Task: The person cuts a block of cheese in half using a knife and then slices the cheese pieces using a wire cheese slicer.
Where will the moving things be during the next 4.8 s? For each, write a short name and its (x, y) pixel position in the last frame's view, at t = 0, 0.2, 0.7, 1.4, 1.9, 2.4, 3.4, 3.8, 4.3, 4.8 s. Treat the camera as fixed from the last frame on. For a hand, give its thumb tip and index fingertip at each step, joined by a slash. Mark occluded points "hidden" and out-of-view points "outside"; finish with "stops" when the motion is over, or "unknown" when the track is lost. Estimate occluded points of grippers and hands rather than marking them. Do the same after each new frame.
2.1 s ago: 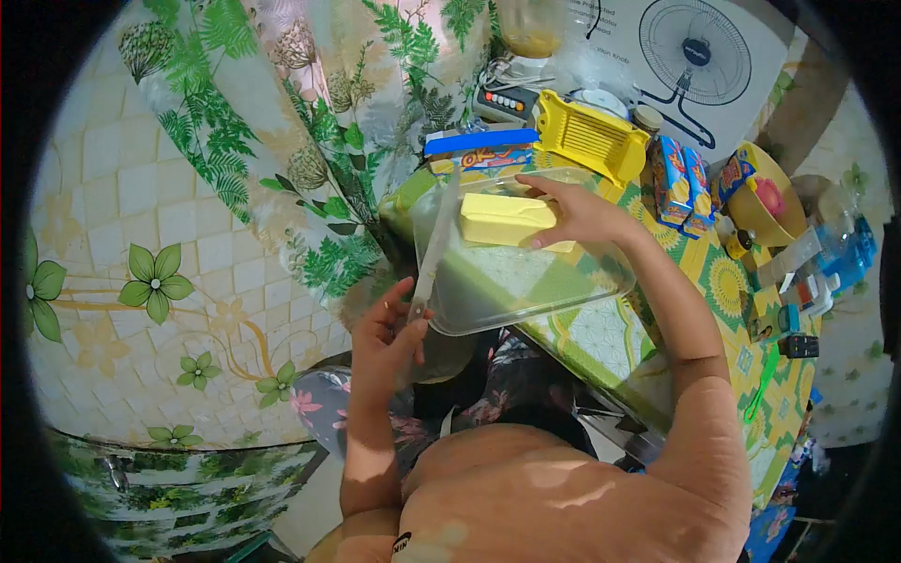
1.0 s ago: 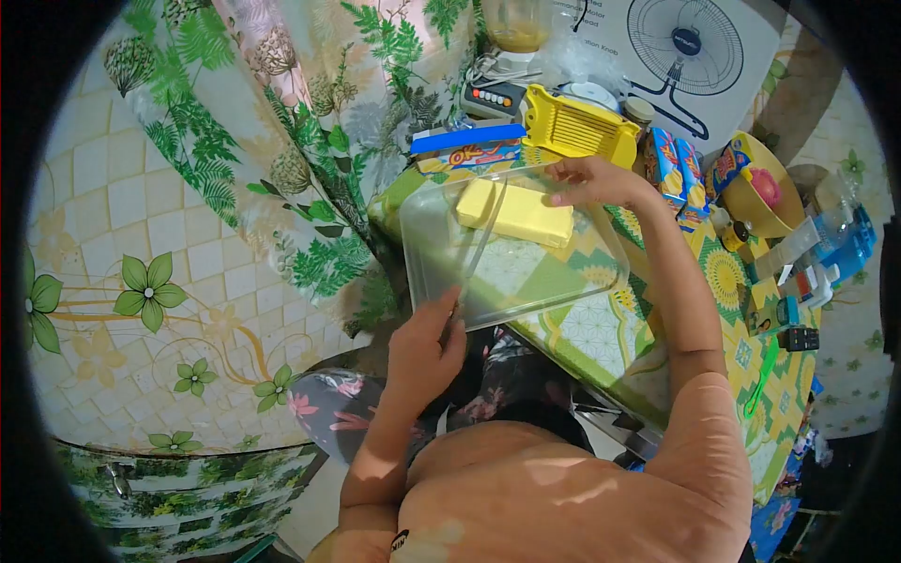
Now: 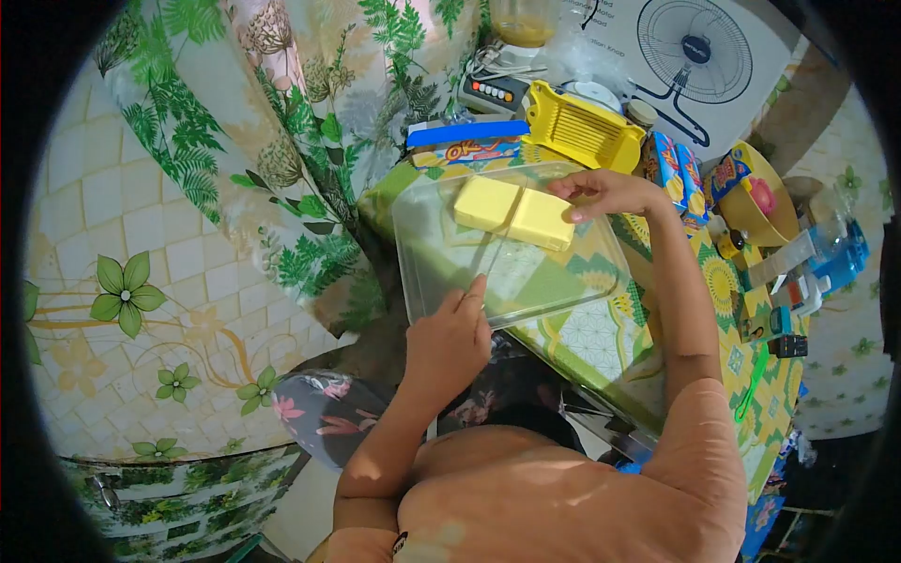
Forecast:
kitchen knife: (494, 251) (489, 247) (440, 252) (435, 250) (481, 264) (486, 262) stops
yellow cheese block: (514, 213) (513, 212) (496, 208) (493, 211) (499, 213) stops
left hand: (479, 319)/(479, 278) (474, 318)/(474, 281) (434, 328)/(426, 287) (433, 325)/(422, 289) (478, 330)/(473, 291) (484, 323)/(478, 284) stops
right hand: (571, 221)/(550, 191) (560, 227)/(551, 170) (509, 247)/(499, 161) (505, 234)/(494, 141) (536, 251)/(554, 172) (573, 182)/(559, 172) (576, 182)/(555, 179) (577, 179)/(554, 179) (596, 169)/(557, 178) (595, 169)/(556, 177)

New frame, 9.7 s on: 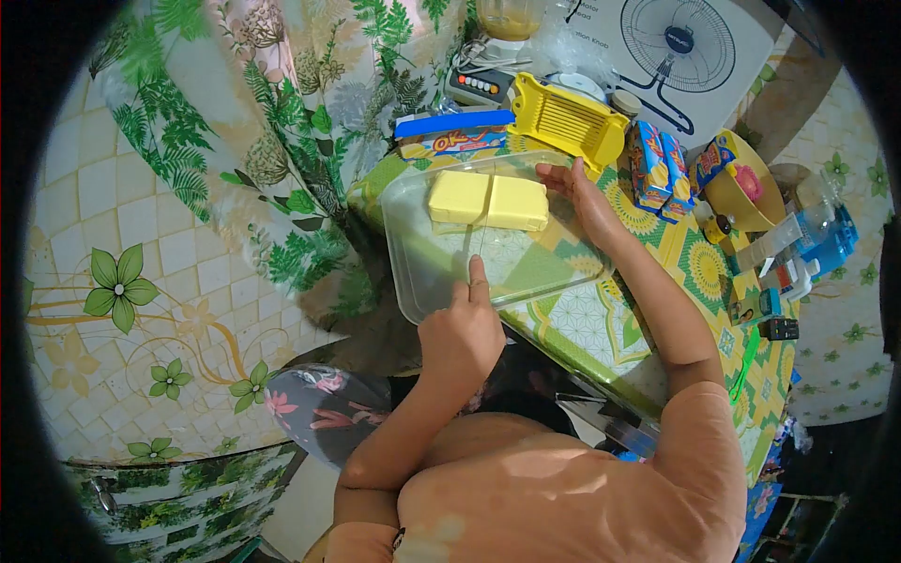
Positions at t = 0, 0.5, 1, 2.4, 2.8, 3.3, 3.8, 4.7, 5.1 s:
right hand: (576, 157)/(536, 170) (575, 159)/(536, 173) (574, 157)/(533, 172) (574, 157)/(534, 170) (525, 166)/(503, 162) (513, 161)/(495, 161) (512, 159)/(491, 163) (510, 156)/(489, 167) (510, 153)/(489, 171)

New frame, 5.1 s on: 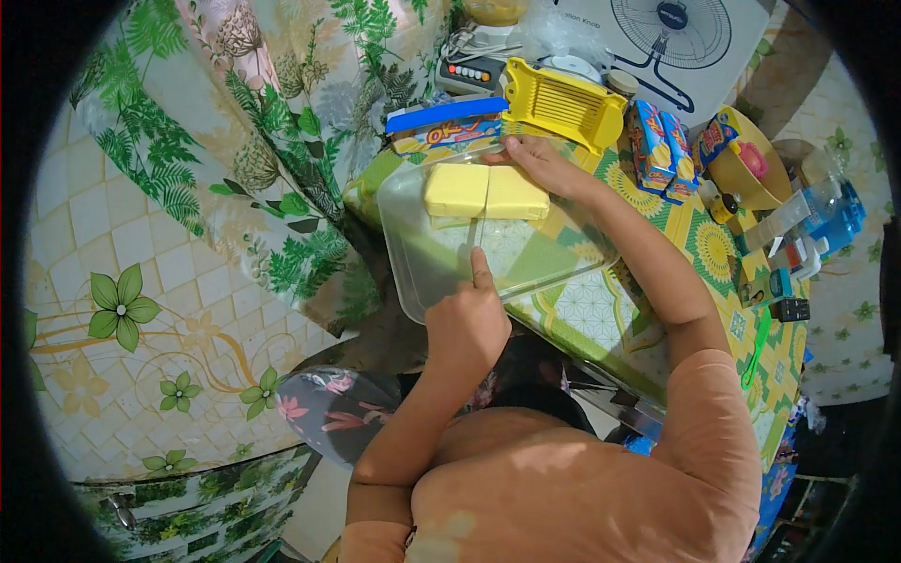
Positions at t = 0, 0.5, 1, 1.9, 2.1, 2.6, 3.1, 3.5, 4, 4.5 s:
yellow cheese block: (486, 191) (486, 191) (486, 191) (486, 191) (486, 191) (481, 192) (480, 191) (451, 204) stops
yellow cheese half: hidden hidden hidden hidden hidden hidden hidden (522, 190) (507, 159) (454, 168)
right hand: (505, 141)/(485, 160) (502, 142)/(500, 153) (501, 141)/(498, 158) (500, 145)/(500, 165) (499, 147)/(500, 165) (515, 227)/(506, 148) (523, 222)/(513, 144) (534, 219)/(517, 141) (509, 188)/(514, 103) (455, 197)/(469, 112)

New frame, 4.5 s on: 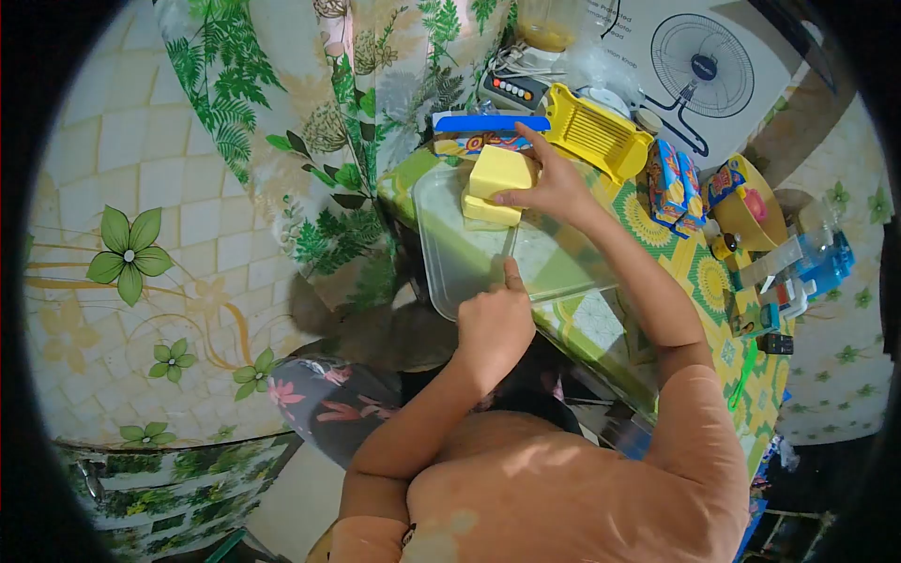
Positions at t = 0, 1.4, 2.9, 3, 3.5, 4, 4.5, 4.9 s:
kitchen knife: (510, 243) (519, 244) (597, 274) stops
yellow cheese half: (501, 175) (502, 180) (502, 180) (502, 179) (499, 174) (569, 165) (594, 180) (607, 188)
left hand: (512, 304)/(503, 261) (526, 306)/(516, 261) (548, 306)/(551, 277) (522, 305)/(525, 279) (485, 301)/(488, 279) (483, 303)/(483, 282) (490, 302)/(490, 284) (488, 298)/(489, 280)
right hand: (498, 202)/(519, 125) (553, 169)/(566, 106) (534, 193)/(541, 128) (516, 205)/(523, 130) (494, 201)/(497, 123) (561, 189)/(570, 124) (578, 201)/(591, 143) (596, 147)/(616, 104)

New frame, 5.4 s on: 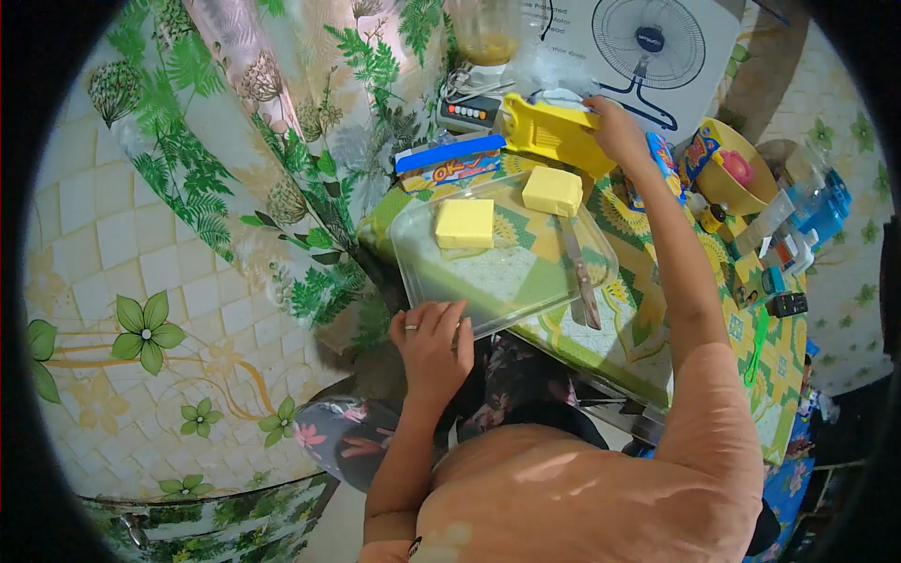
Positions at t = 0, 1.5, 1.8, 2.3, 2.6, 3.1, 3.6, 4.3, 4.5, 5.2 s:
yellow cheese block: (465, 224) (465, 224) (465, 224) (465, 224) (465, 224) (465, 224) (465, 224) (465, 224) (449, 233) (485, 156)
yellow wire cheese slicer: (559, 137) (428, 323) (433, 321) (435, 421) (390, 400) (399, 387) (445, 354) (468, 376) (475, 390) (485, 286)
left hand: (463, 325)/(460, 304) (427, 343)/(335, 272) (426, 346)/(312, 328) (411, 374)/(338, 340) (297, 377)/(284, 328) (339, 347)/(360, 299) (385, 412)/(328, 356) (449, 418)/(441, 374) (447, 428)/(431, 385) (461, 314)/(467, 277)
right hand: (585, 126)/(588, 100) (534, 237)/(514, 247) (538, 230)/(520, 238) (566, 279)/(557, 261) (516, 390)/(484, 347) (485, 403)/(451, 392) (481, 384)/(432, 380) (475, 280)/(451, 198) (464, 263)/(435, 188) (482, 181)/(481, 113)

